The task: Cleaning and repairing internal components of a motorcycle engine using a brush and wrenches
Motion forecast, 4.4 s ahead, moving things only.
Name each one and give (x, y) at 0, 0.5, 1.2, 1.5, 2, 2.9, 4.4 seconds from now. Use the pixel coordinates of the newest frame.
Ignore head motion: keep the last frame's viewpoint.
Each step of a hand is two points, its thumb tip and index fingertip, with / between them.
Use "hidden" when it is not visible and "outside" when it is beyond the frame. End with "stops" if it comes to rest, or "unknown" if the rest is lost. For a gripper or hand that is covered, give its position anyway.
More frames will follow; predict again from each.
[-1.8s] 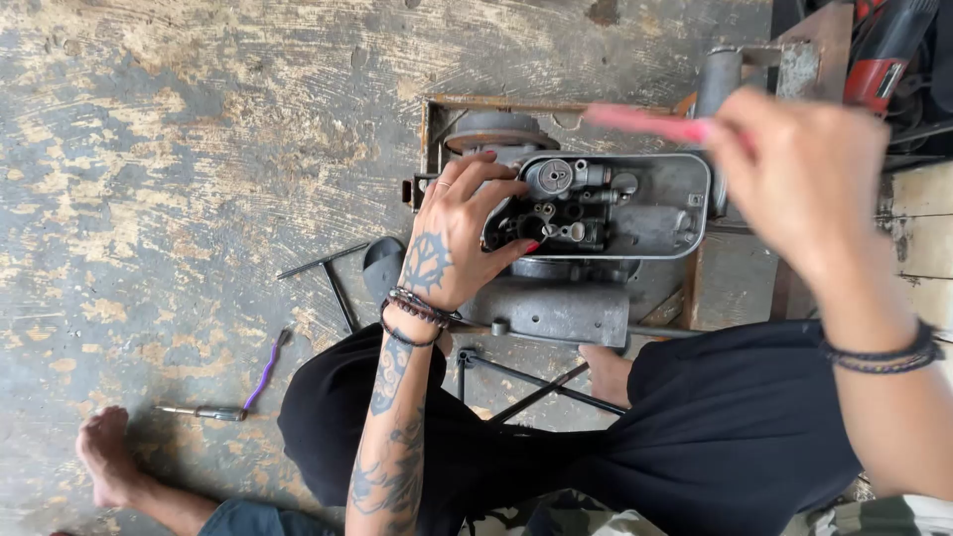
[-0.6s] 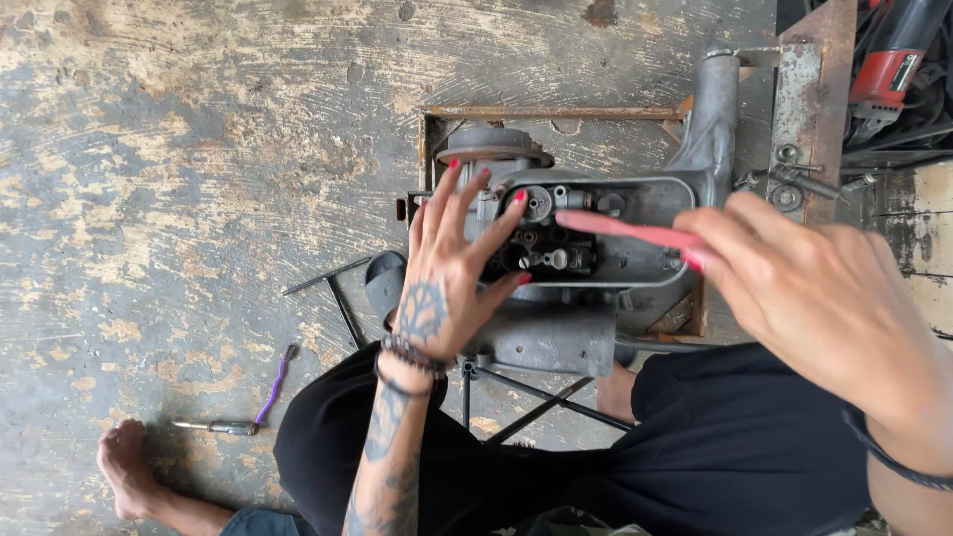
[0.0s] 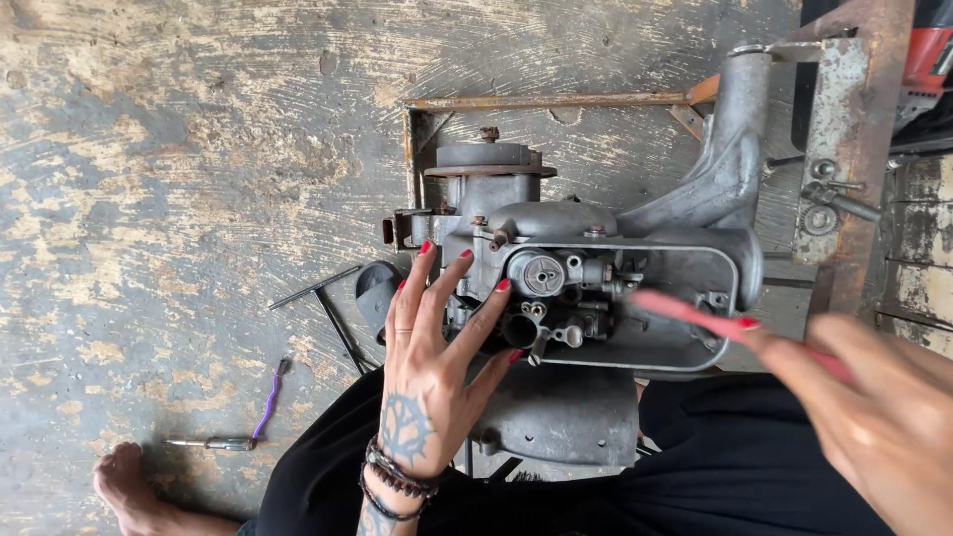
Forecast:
pink-handled brush: (737, 331) (685, 341) (752, 374) (730, 350) (705, 314) (756, 332) (828, 336)
left hand: (515, 340)/(507, 286) (509, 334)/(512, 307) (520, 338)/(513, 305) (518, 338)/(512, 307) (518, 340)/(511, 312) (525, 323)/(511, 294) (525, 326)/(517, 272)
right hand: (811, 342)/(747, 322) (764, 360)/(702, 333) (795, 409)/(740, 360) (782, 363)/(744, 334) (719, 330)/(732, 315) (787, 361)/(765, 331) (893, 396)/(880, 335)

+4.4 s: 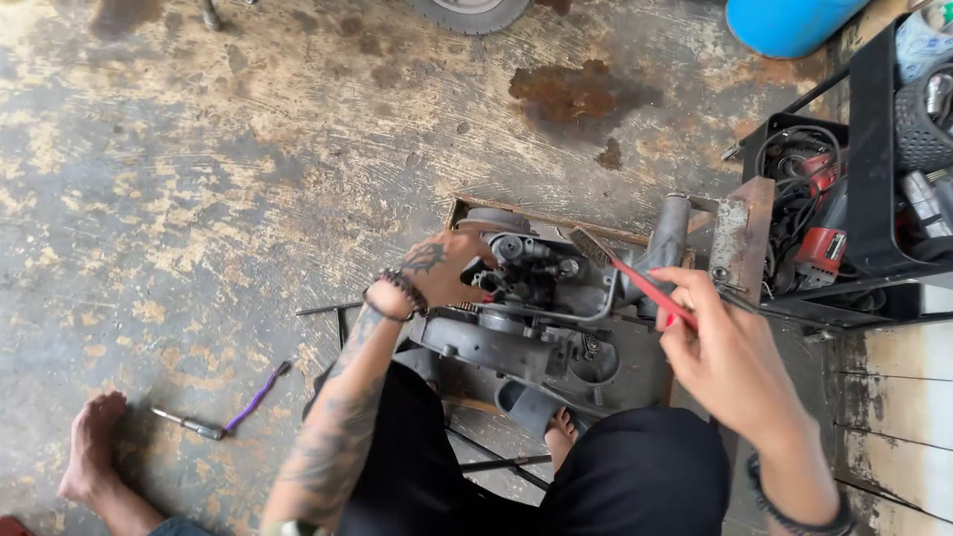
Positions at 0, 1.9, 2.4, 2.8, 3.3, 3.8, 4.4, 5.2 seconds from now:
pink-handled brush: (637, 280) hidden hidden hidden (615, 315) (667, 348) (622, 294) (766, 372)
left hand: (488, 297)/(493, 266) (438, 230)/(454, 232) (429, 252)/(450, 247) (423, 223)/(444, 238) (460, 237)/(485, 242) (479, 250)/(494, 249) (492, 262)/(501, 268) (547, 253)/(547, 246)

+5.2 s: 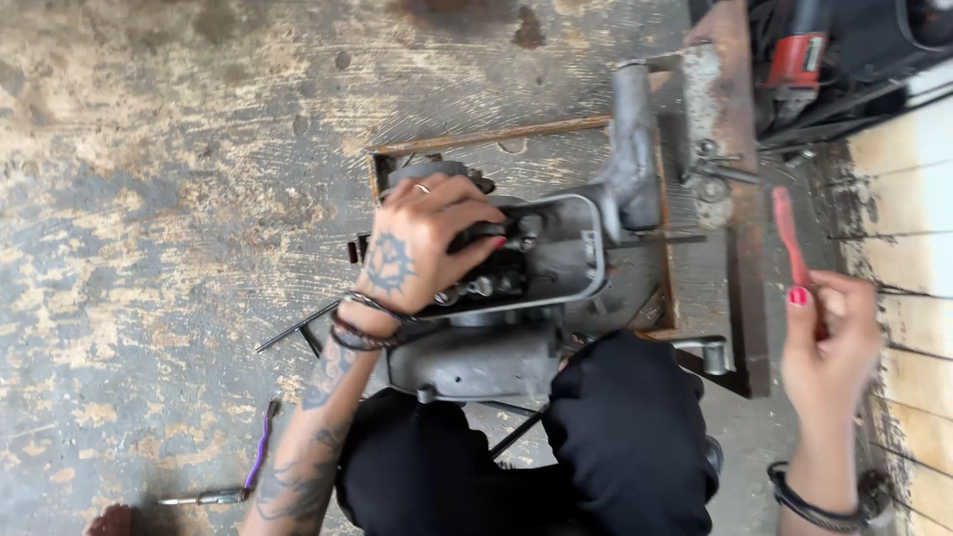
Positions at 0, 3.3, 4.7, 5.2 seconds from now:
small silver combination wrench: (358, 396) (358, 396) (360, 383) (236, 331)
left hand: (502, 230)/(498, 220) (385, 400)/(382, 406) (374, 383)/(380, 379) (285, 345)/(267, 332)

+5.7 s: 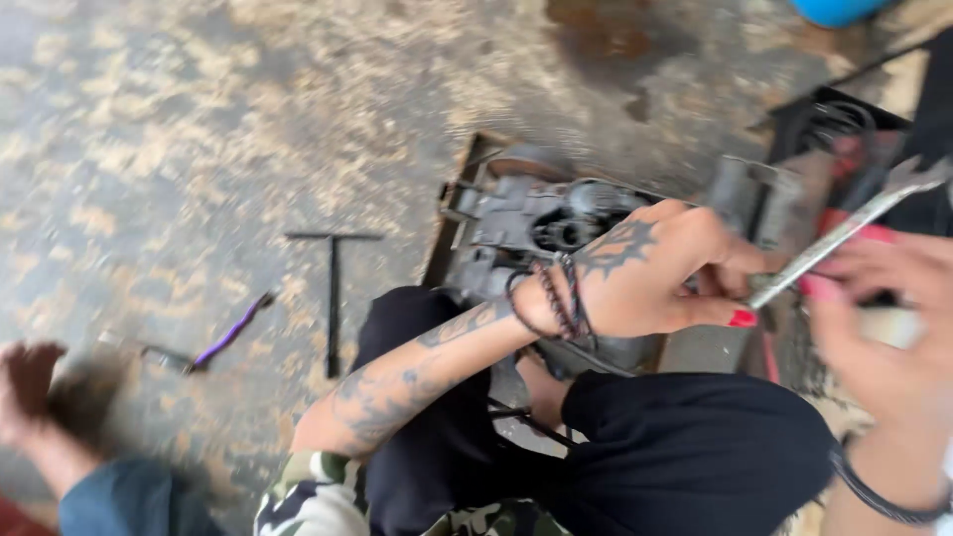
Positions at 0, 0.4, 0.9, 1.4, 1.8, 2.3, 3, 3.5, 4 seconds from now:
small silver combination wrench: (843, 234) (875, 308) (754, 338) (713, 245) (719, 210) (708, 193) (719, 158) (722, 186) (715, 154)
left hand: (756, 323)/(779, 296) (817, 332)/(859, 291) (659, 186)/(667, 172) (609, 195)/(638, 192) (599, 199)/(627, 200) (602, 199)/(616, 205) (616, 198)/(639, 185) (630, 197)/(649, 182) (656, 202)/(667, 189)
right hand: (832, 268)/(848, 237) (878, 312)/(848, 291) (745, 345)/(758, 326) (716, 252)/(709, 251) (731, 213)/(729, 205) (716, 185)/(718, 192) (713, 149)/(719, 162) (711, 189)/(725, 191) (726, 126)/(731, 148)

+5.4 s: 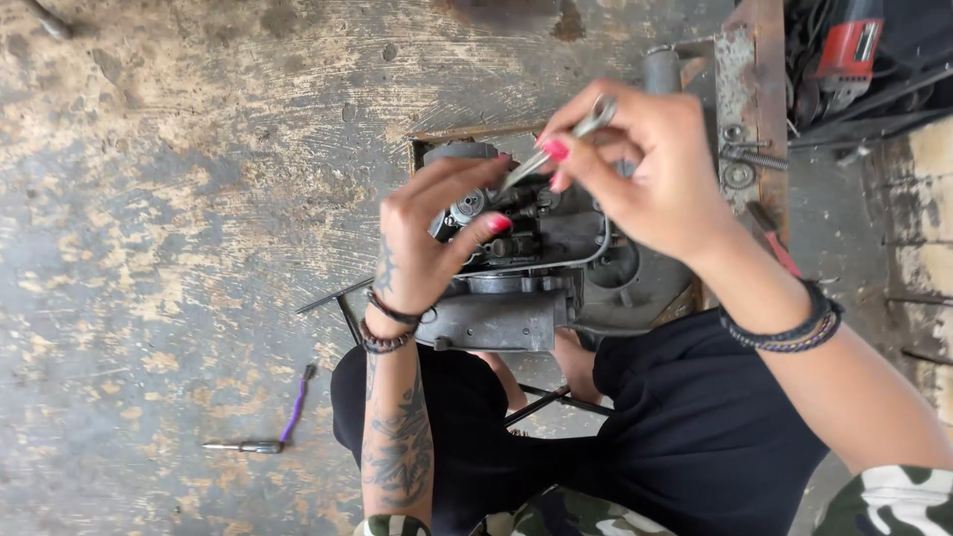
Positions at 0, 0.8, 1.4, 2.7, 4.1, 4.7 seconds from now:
small silver combination wrench: (548, 152) (411, 145) (419, 157) (653, 289) (649, 275) (642, 276)
left hand: (503, 211)/(501, 169) (432, 185)/(441, 182) (450, 209)/(460, 201) (539, 220)/(542, 203) (528, 212)/(531, 198) (530, 212)/(536, 197)
right hand: (547, 145)/(545, 152) (532, 206)/(535, 180) (521, 202)/(521, 185) (655, 302)/(646, 286) (652, 287)/(653, 271) (648, 281)/(641, 275)

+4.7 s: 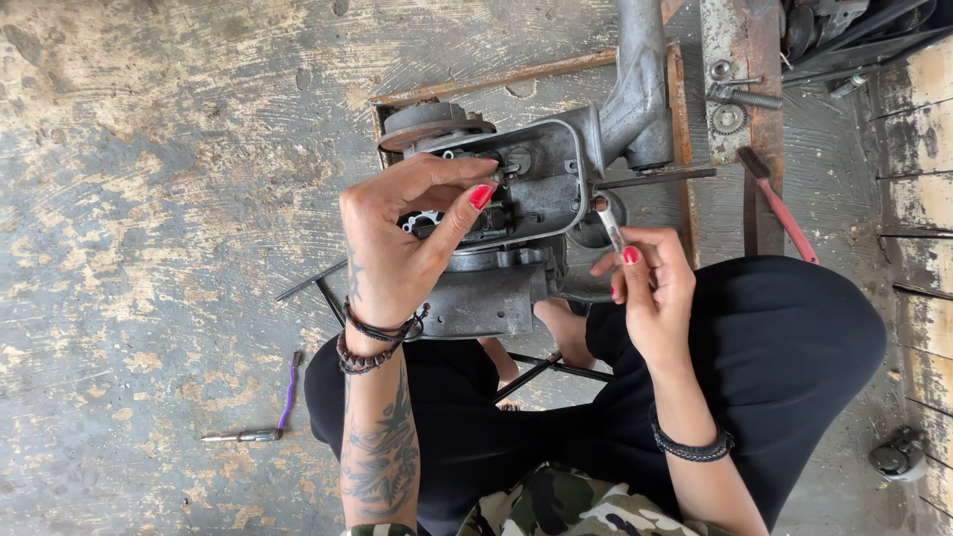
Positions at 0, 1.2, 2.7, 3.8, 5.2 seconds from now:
small silver combination wrench: (621, 246) (623, 271) (331, 365) (344, 363) hidden
left hand: (484, 186)/(490, 168) (541, 238)/(539, 193) (345, 364)/(335, 366) (293, 331)/(288, 330) (592, 219)/(578, 217)
right hand: (630, 247)/(623, 242) (628, 273)/(620, 276) (655, 203)/(677, 235) (622, 217)/(636, 209) (603, 200)/(591, 207)

